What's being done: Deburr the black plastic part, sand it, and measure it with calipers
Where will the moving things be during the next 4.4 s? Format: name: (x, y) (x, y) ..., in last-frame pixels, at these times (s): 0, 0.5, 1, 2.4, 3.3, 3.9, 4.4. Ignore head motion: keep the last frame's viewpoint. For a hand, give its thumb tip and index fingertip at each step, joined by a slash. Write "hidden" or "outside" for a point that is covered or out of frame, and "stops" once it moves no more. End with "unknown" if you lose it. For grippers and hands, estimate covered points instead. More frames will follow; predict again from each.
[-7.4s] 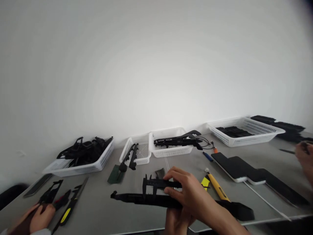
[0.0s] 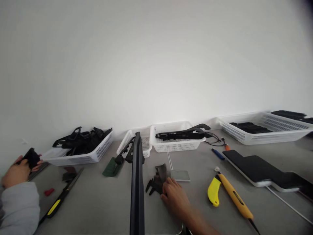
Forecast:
long black plastic part: (137, 193) (146, 176) (152, 164) (175, 152) (177, 152) (175, 153) (174, 153)
black calipers: (159, 187) (160, 187) (186, 160) (187, 163) (188, 168) (195, 160) (187, 168)
right hand: (165, 195)/(162, 191) (168, 192)/(164, 187) (183, 162)/(187, 162) (190, 164)/(186, 158) (181, 176)/(188, 178) (183, 165)/(185, 174) (182, 181)/(185, 183)

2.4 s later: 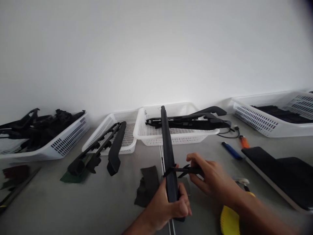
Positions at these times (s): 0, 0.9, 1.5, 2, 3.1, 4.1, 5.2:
long black plastic part: (168, 157) (171, 157) (169, 160) (167, 158) (160, 154) (163, 159) (165, 169)
black calipers: (186, 171) (194, 198) (209, 182) (190, 191) (189, 171) (182, 162) (186, 162)
left hand: (184, 210)/(187, 174) (177, 210)/(185, 168) (157, 174)/(185, 167) (157, 166)/(183, 167) (154, 158)/(169, 159) (154, 162)/(177, 183) (165, 173)/(186, 180)
right hand: (191, 172)/(185, 163) (179, 223)/(193, 222) (183, 196)/(186, 207) (180, 225)/(184, 225) (198, 182)/(199, 175) (190, 166)/(184, 158) (191, 169)/(189, 157)

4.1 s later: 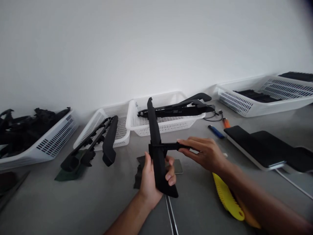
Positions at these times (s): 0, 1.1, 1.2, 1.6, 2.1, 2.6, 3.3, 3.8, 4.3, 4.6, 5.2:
long black plastic part: (156, 145) (158, 153) (159, 155) (159, 154) (158, 154) (156, 154) (161, 157) (166, 165) (165, 166) (165, 167) (169, 171)
black calipers: (174, 146) (177, 145) (178, 146) (176, 148) (174, 151) (173, 151) (179, 143) (181, 139) (178, 142) (178, 141) (185, 132)
left hand: (148, 149)/(170, 163) (159, 156)/(177, 160) (157, 157)/(177, 158) (145, 147)/(167, 140) (139, 150)/(166, 143) (143, 151)/(169, 155) (149, 147)/(167, 149) (158, 153)/(177, 161) (156, 152)/(175, 173) (157, 152)/(174, 174) (173, 171)/(177, 158)
right hand: (181, 148)/(176, 142) (182, 151)/(179, 141) (182, 149)/(181, 142) (182, 152)/(182, 145) (181, 155)/(179, 147) (180, 154)/(179, 147) (183, 147)/(183, 140) (187, 142)/(186, 137) (184, 146)/(183, 139) (184, 146)/(183, 139) (188, 137)/(189, 130)

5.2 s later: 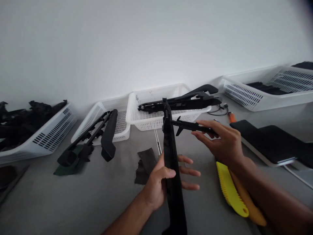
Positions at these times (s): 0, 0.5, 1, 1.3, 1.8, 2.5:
long black plastic part: (172, 166) (172, 180) (170, 180) (169, 181) (169, 182) (166, 182)
black calipers: (189, 126) (184, 130) (182, 133) (182, 133) (193, 121) (174, 140)
left hand: (176, 167)/(180, 153) (168, 151)/(179, 152) (167, 150)/(177, 152) (168, 150)/(177, 152) (167, 151)/(178, 152) (155, 145)/(170, 147)
right hand: (192, 132)/(193, 124) (190, 134)/(189, 126) (189, 137)/(187, 129) (189, 137)/(187, 129) (195, 128)/(196, 120) (188, 134)/(184, 129)

